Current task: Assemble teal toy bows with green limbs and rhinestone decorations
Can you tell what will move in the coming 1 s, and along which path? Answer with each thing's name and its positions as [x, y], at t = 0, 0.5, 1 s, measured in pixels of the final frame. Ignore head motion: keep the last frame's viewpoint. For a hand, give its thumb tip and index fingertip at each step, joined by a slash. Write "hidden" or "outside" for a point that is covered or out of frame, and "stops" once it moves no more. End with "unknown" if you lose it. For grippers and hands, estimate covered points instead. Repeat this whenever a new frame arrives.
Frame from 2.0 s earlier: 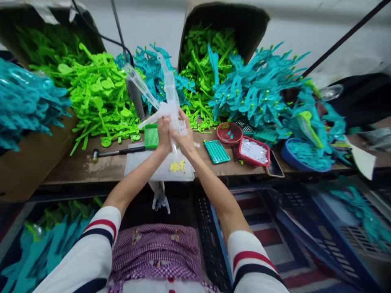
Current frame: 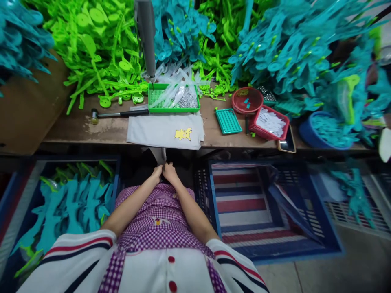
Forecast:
right hand: [164, 170]/[163, 165] [178, 180]/[178, 169] [184, 187]/[184, 175]

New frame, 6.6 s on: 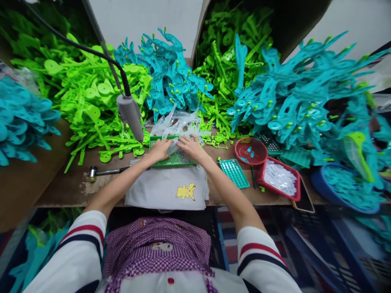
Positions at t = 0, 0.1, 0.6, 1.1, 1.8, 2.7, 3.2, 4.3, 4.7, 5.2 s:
small hammer with black handle: [117, 171] [117, 171] [117, 171] [117, 171] [116, 172] [198, 182] [211, 156] [190, 149] [197, 155] [189, 155]
left hand: [169, 155]/[173, 141] [166, 155]/[172, 142] [173, 153]/[174, 141] [168, 130]/[170, 114] [147, 155]/[152, 149] [142, 161]/[142, 156] [151, 155]/[152, 147] [151, 154]/[154, 151] [151, 154]/[152, 147] [150, 153]/[151, 147]
right hand: [184, 146]/[177, 146] [188, 143]/[181, 142] [196, 144]/[195, 135] [191, 157]/[189, 152] [132, 179]/[127, 176] [201, 185]/[200, 182] [211, 158]/[215, 157] [189, 151]/[193, 152] [199, 156]/[204, 155] [188, 156]/[195, 157]

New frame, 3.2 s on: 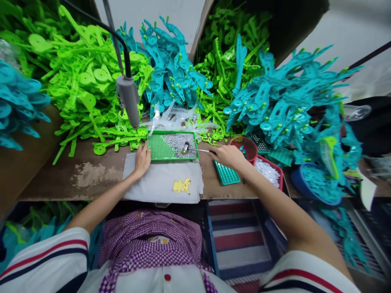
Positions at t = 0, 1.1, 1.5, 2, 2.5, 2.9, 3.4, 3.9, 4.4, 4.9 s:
small hammer with black handle: [209, 152] [188, 143] [195, 150] [187, 150] [191, 152] [181, 143] [178, 144] [175, 150] [188, 154] [195, 156]
right hand: [208, 154]/[211, 153] [187, 146]/[191, 147] [196, 152]/[200, 151] [186, 151]/[192, 152] [189, 153]/[195, 155] [183, 146]/[187, 148] [179, 145]/[185, 148] [175, 149]/[180, 151] [186, 156]/[192, 158] [197, 157]/[199, 161]

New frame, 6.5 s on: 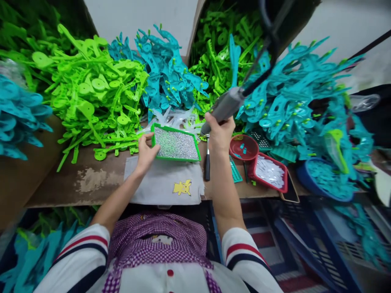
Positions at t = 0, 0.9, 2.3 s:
green tray of small silver pieces: hidden [178, 143] [180, 159]
gray corded electric screwdriver: [223, 109] [222, 121] [74, 94]
right hand: [206, 111]/[212, 100] [203, 125]/[207, 116] [208, 159]/[206, 163]

